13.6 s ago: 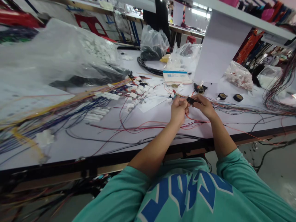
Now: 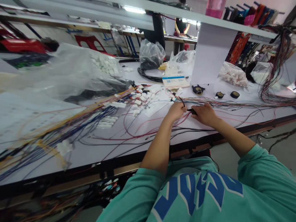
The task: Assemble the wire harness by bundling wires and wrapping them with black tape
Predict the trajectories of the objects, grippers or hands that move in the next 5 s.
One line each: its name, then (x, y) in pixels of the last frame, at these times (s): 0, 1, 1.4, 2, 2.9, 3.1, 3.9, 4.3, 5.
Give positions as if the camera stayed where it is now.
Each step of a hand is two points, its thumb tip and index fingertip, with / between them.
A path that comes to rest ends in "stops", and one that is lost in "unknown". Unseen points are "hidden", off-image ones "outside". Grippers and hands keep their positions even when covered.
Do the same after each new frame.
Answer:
black tape roll: (193, 112) (185, 115) (186, 117) (185, 117) (192, 114) (190, 116) (194, 114) (196, 114) hidden
left hand: (186, 108)/(186, 113) (189, 105)/(189, 107) (189, 110)/(190, 112) (189, 110)/(191, 112) (188, 108)/(188, 112) (188, 108)/(189, 112) (194, 110)/(190, 116) (194, 113)/(192, 119) (191, 111)/(191, 114)
right hand: (191, 117)/(191, 109) (190, 116)/(187, 112) (191, 113)/(191, 114) (188, 116)/(188, 116) (192, 116)/(188, 108) (192, 118)/(185, 116) (195, 111)/(189, 110) (197, 113)/(192, 112) (194, 112)/(192, 112)

